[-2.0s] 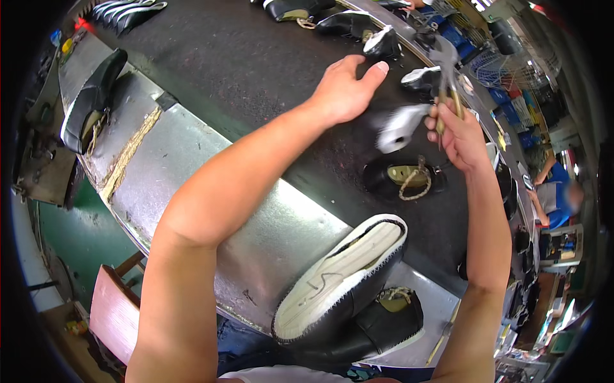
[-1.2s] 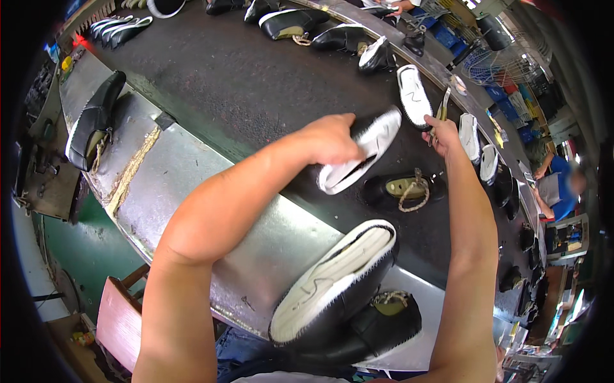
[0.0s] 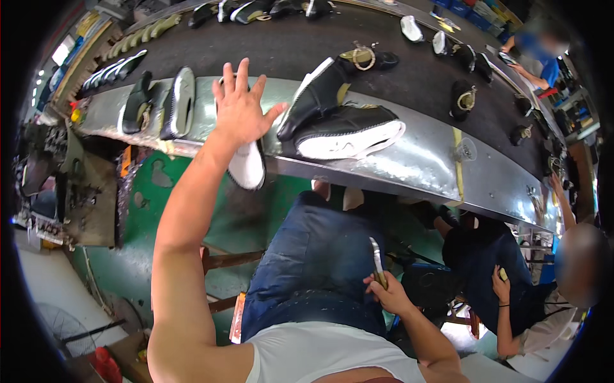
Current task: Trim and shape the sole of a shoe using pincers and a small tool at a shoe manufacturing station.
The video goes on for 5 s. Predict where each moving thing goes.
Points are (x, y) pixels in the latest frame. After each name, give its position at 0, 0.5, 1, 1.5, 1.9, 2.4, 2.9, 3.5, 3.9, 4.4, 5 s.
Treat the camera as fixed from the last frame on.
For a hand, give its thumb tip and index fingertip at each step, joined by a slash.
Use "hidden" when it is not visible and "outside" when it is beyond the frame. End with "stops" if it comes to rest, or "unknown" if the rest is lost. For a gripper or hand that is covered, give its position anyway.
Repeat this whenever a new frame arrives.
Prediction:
metal lasting pincers: (378, 263) (372, 265) (388, 272) (364, 282) (350, 276) (341, 259) (374, 277) (361, 248) (370, 253) (387, 270) (348, 263)
black shoe with white underside: (246, 153) (201, 119) stops
black shoe with white underside: (349, 133) (349, 133) (364, 147) (327, 269) (326, 275) (322, 271) (329, 263) (334, 270) (338, 265) (323, 271) (326, 273)
left hand: (280, 105)/(263, 75) (293, 91)/(292, 71) (398, 135)/(394, 107) (332, 253)/(329, 224) (331, 253)/(333, 235) (323, 246)/(324, 230) (329, 260)/(318, 225) (333, 262)/(329, 243) (329, 272)/(335, 252) (306, 276)/(329, 255) (315, 272)/(332, 256)
right hand: (368, 287)/(369, 280) (365, 284)/(364, 279) (376, 295)/(377, 285) (362, 303)/(360, 293) (350, 297)/(342, 286) (346, 281)/(348, 270) (366, 302)/(367, 290) (340, 280)/(354, 259) (354, 279)/(362, 267) (393, 287)/(396, 268) (353, 273)/(342, 272)

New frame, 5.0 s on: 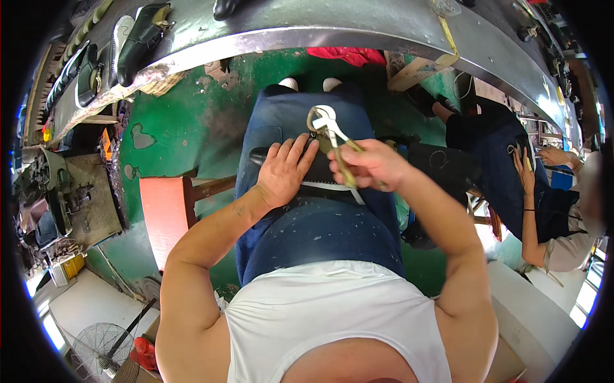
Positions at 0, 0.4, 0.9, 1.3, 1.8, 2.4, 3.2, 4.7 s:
metal lasting pincers: (335, 142) (378, 153) (341, 163) (330, 176) (353, 157) (345, 131) (372, 162) (333, 159)
black shoe with white underside: (315, 165) (326, 144) (331, 151) (326, 145) (329, 147) (328, 148) (322, 155) (325, 146)
left hand: (301, 165)/(315, 140) (328, 153)/(321, 139) (327, 185)/(305, 147) (299, 143)/(304, 140) (320, 156)/(318, 132) (322, 166)/(306, 136) (330, 139)/(328, 129) (316, 151)/(306, 126)
right hand: (343, 152)/(331, 157) (384, 187)/(382, 170) (368, 171)/(361, 153) (343, 197)/(346, 188) (367, 169)/(367, 157) (353, 149)/(358, 150) (375, 191)/(373, 185) (332, 176)/(333, 177)

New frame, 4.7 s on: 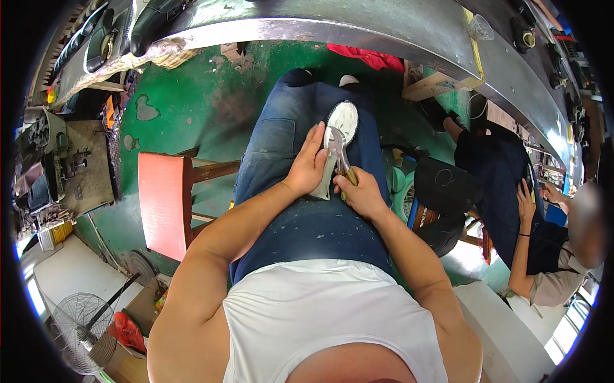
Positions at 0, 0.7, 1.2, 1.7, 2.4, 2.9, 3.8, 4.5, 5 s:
metal lasting pincers: (341, 160) (353, 126) (352, 165) (376, 164) (379, 162) (376, 163) (361, 164) (340, 157) (394, 154)
black shoe with white underside: (335, 146) (338, 147) (336, 152) outside outside stops
black shoe with white underside: outside outside outside outside outside (270, 9) (323, 152) (313, 166) (328, 187)
left hand: (325, 150)/(318, 122) (332, 154)/(319, 125) (328, 177)/(314, 134) (389, 4)/outside outside (227, 51)/(243, 27) (326, 129)/(326, 99) (314, 130)/(319, 102) (336, 217)/(334, 145)
right hand: (338, 177)/(338, 178) (357, 142)/(362, 147) (359, 180)/(368, 179) (378, 173)/(370, 180) (386, 173)/(371, 180) (382, 170)/(368, 175) (360, 191)/(359, 177) (349, 180)/(352, 165) (380, 181)/(378, 160)

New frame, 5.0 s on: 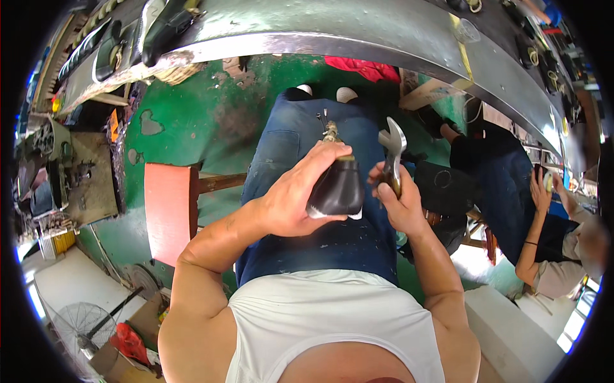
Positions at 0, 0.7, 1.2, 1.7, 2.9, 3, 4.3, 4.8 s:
metal lasting pincers: (393, 158) (363, 153) (359, 181) (353, 175) (360, 142) (363, 142) (349, 168) (353, 168)
black shoe with white underside: (335, 182) (334, 167) (343, 165) (344, 167) (336, 157) stops
left hand: (341, 217)/(338, 145) (318, 167)/(333, 148) (334, 184)/(329, 156) (334, 170)/(335, 153) (312, 182)/(320, 148) (311, 182)/(319, 148) (333, 184)/(319, 153) (314, 150)/(318, 149)
right hand: (381, 184)/(378, 165) (351, 176)/(362, 160) (373, 195)/(373, 172) (372, 195)/(377, 187) (357, 150)/(347, 156) (362, 152)/(353, 156) (368, 183)/(370, 171) (362, 187)/(368, 181)

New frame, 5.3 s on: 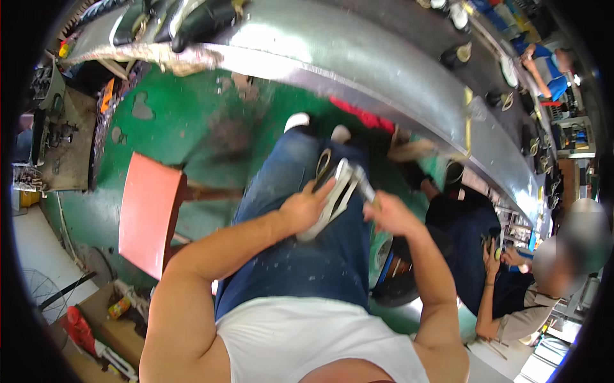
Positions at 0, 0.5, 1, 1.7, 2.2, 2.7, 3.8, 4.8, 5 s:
metal lasting pincers: (366, 190) (347, 195) (382, 217) (354, 216) (347, 215) (348, 199) (351, 208) (435, 56) (431, 56)
black shoe with white underside: (329, 198) (328, 201) (341, 180) (340, 205) (331, 199) (334, 196) (337, 200) outside (410, 4)
left hand: (324, 203)/(333, 180) (317, 210)/(308, 188) (333, 192)/(339, 151) (329, 208)/(320, 212) (333, 202)/(319, 178) (329, 202)/(327, 172) (324, 232)/(321, 188) outside (399, 10)/(405, 2)
right hand: (365, 204)/(367, 207) (349, 208)/(353, 213) (372, 232)/(371, 228) (362, 238)/(364, 231) (350, 235)/(354, 233) (346, 217)/(348, 218) (354, 223)/(360, 221) (439, 70)/(446, 61) (436, 70)/(443, 59)

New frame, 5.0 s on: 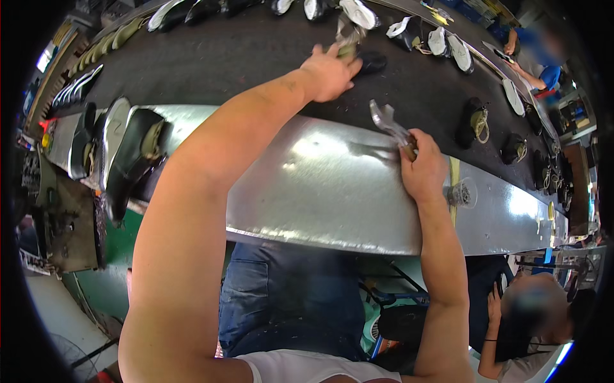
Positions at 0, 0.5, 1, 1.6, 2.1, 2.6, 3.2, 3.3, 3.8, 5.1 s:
metal lasting pincers: (396, 132) (385, 146) (377, 149) (399, 137) (241, 165) (367, 267) (322, 332) (317, 328) (308, 313) (331, 300)
black shoe with white underside: (357, 61) (371, 68) (371, 68) (371, 68) (371, 68) (371, 68) hidden hidden hidden hidden
black shoe with white underside: (281, 6) (281, 6) outside (253, 58) (200, 157) (200, 170) stops
black shoe with white underside: (318, 9) (318, 9) (326, 4) (288, 75) (253, 154) (294, 241) (293, 325) (293, 326) (287, 324) (304, 316)
left hand: (346, 74)/(352, 56) (340, 31)/(304, 16) (318, 11)/(291, 3) (253, 83)/(233, 77) (209, 217)/(201, 194) (245, 265)/(241, 224) (291, 308)/(296, 285) (290, 308)/(295, 287) (283, 304)/(286, 284) (299, 316)/(291, 290)
right hand: (406, 151)/(413, 133) (402, 162)/(409, 143) (400, 160)/(408, 142) (406, 156)/(414, 139) (221, 213)/(270, 177) (326, 296)/(334, 276) (321, 354)/(318, 341) (316, 348)/(312, 335) (318, 331)/(320, 320) (320, 311)/(324, 305)

